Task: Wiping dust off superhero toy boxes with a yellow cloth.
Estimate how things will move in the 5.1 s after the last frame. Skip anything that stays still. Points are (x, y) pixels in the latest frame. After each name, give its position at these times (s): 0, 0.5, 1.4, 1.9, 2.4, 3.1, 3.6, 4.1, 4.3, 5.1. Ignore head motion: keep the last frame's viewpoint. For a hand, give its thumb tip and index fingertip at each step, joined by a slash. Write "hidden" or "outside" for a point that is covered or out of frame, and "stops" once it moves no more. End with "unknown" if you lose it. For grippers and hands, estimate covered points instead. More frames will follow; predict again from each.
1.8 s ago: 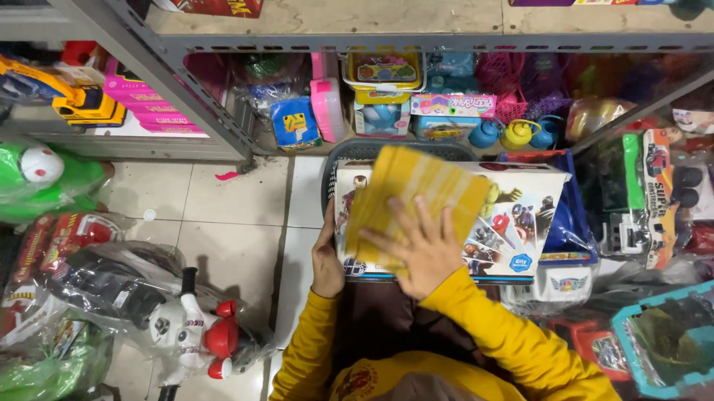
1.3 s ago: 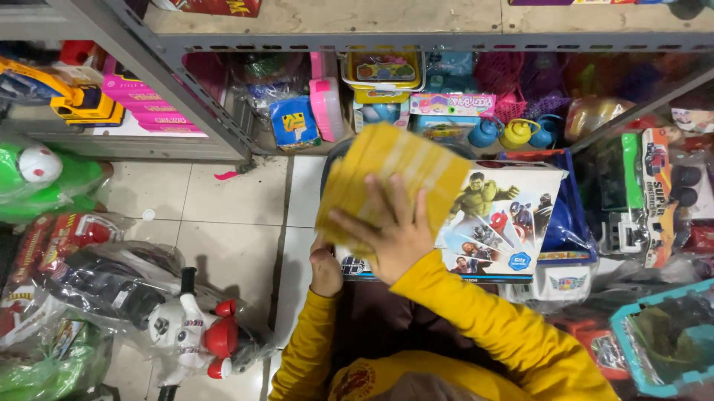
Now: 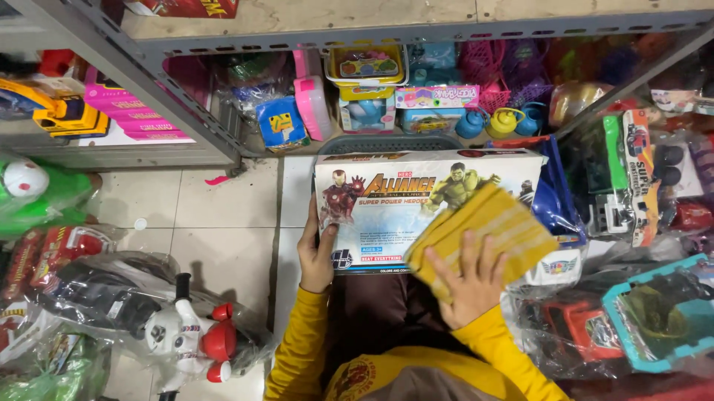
yellow striped cloth: (484, 241) (526, 227) (531, 186) (527, 192) (473, 194) (413, 152) (415, 229) (444, 249) (514, 233) (452, 202)
left hand: (332, 226)/(316, 196) (331, 226)/(315, 198) (331, 228)/(314, 198) (328, 220)/(316, 191) (326, 223)/(319, 194) (295, 248)/(315, 194) (290, 248)/(318, 192) (358, 230)/(320, 190) (358, 230)/(317, 190) (343, 225)/(316, 192)
right hand: (447, 273)/(448, 238) (463, 265)/(469, 227) (496, 221)/(515, 177) (476, 228)/(503, 187) (421, 246)/(405, 217) (363, 209)/(346, 166) (389, 281)/(354, 254) (420, 280)/(411, 247) (445, 272)/(446, 236) (413, 251)/(395, 217)

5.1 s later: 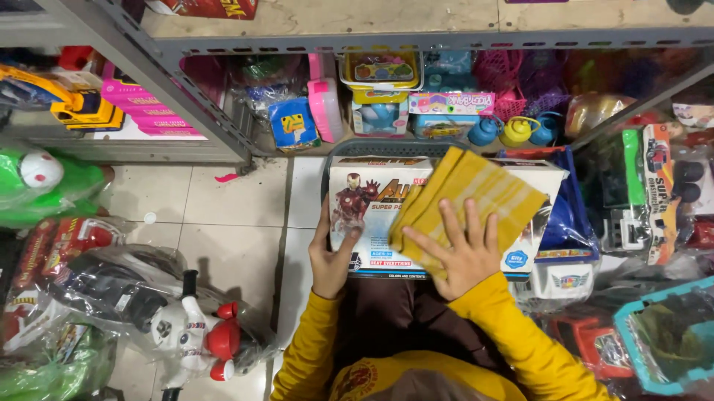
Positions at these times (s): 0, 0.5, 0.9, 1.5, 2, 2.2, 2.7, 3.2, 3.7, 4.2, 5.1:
yellow striped cloth: (469, 211) (412, 175) (405, 236) (481, 246) (545, 202) (482, 220) (461, 170) (409, 198) (516, 208) (490, 236) (405, 179)
left hand: (357, 230)/(331, 195) (304, 250)/(325, 202) (301, 247)/(327, 193) (317, 242)/(330, 195) (317, 245)/(327, 201) (318, 244)/(329, 199) (303, 253)/(325, 198) (296, 255)/(325, 202) (307, 242)/(327, 195) (304, 245)/(327, 196) (296, 260)/(321, 198)
right hand: (427, 259)/(410, 224) (362, 228)/(343, 190) (388, 272)/(368, 242) (442, 290)/(436, 250) (478, 235)/(482, 196) (442, 253)/(441, 215) (407, 224)/(394, 179) (379, 248)/(355, 221) (456, 244)/(461, 205) (433, 281)/(431, 246) (365, 232)/(345, 195)

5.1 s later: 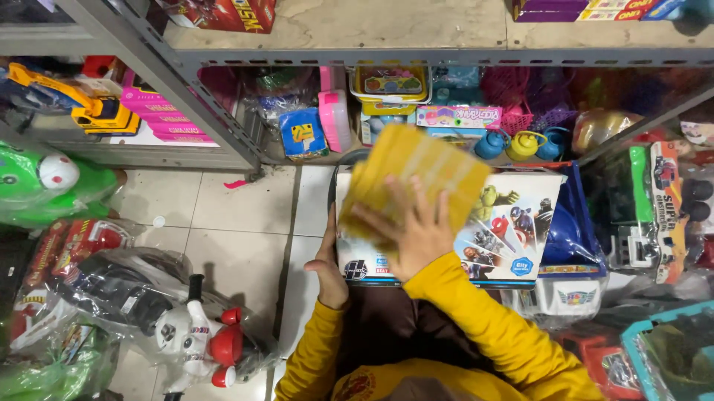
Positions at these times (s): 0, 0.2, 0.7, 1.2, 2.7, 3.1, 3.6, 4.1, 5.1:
yellow striped cloth: (414, 189) (388, 210) (567, 192) (482, 264) (476, 184) (407, 240) (529, 221) (593, 214) (519, 247)
white Alliance superhero toy box: (446, 227) (447, 226) (450, 231) (448, 229) (445, 230) (447, 228) (447, 228) (439, 221) (469, 175)
left hand: (306, 264)/(331, 206) (308, 263)/(336, 210) (316, 257)/(335, 208) (318, 253)/(338, 206) (317, 244)/(336, 203) (303, 252)/(338, 200) (317, 244)/(338, 201) (344, 228)/(331, 203) (499, 286)/(463, 189)
right hand: (373, 240)/(355, 203) (371, 263)/(335, 235) (483, 224)/(494, 181) (452, 304)/(448, 265) (417, 221)/(416, 179) (369, 288)/(355, 257) (461, 242)/(474, 203) (584, 234)/(611, 209) (509, 254)/(483, 211)

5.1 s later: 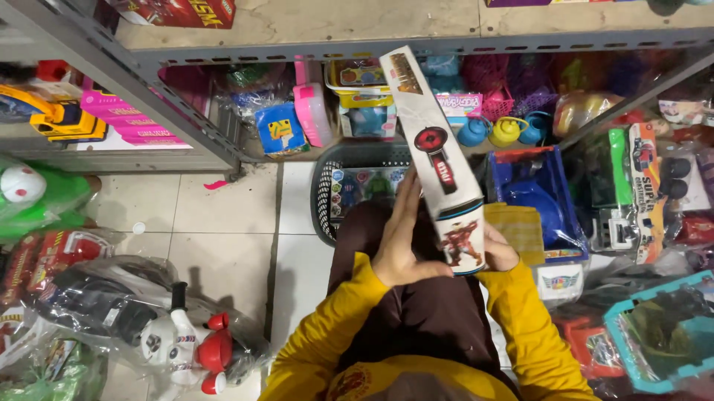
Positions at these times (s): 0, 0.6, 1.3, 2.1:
white Alliance superhero toy box: (435, 162) (432, 110) outside outside
left hand: (464, 273)/(424, 177) (320, 169)/(279, 126) outside outside
right hand: (480, 238)/(455, 196) (505, 147)/(530, 111) outside outside

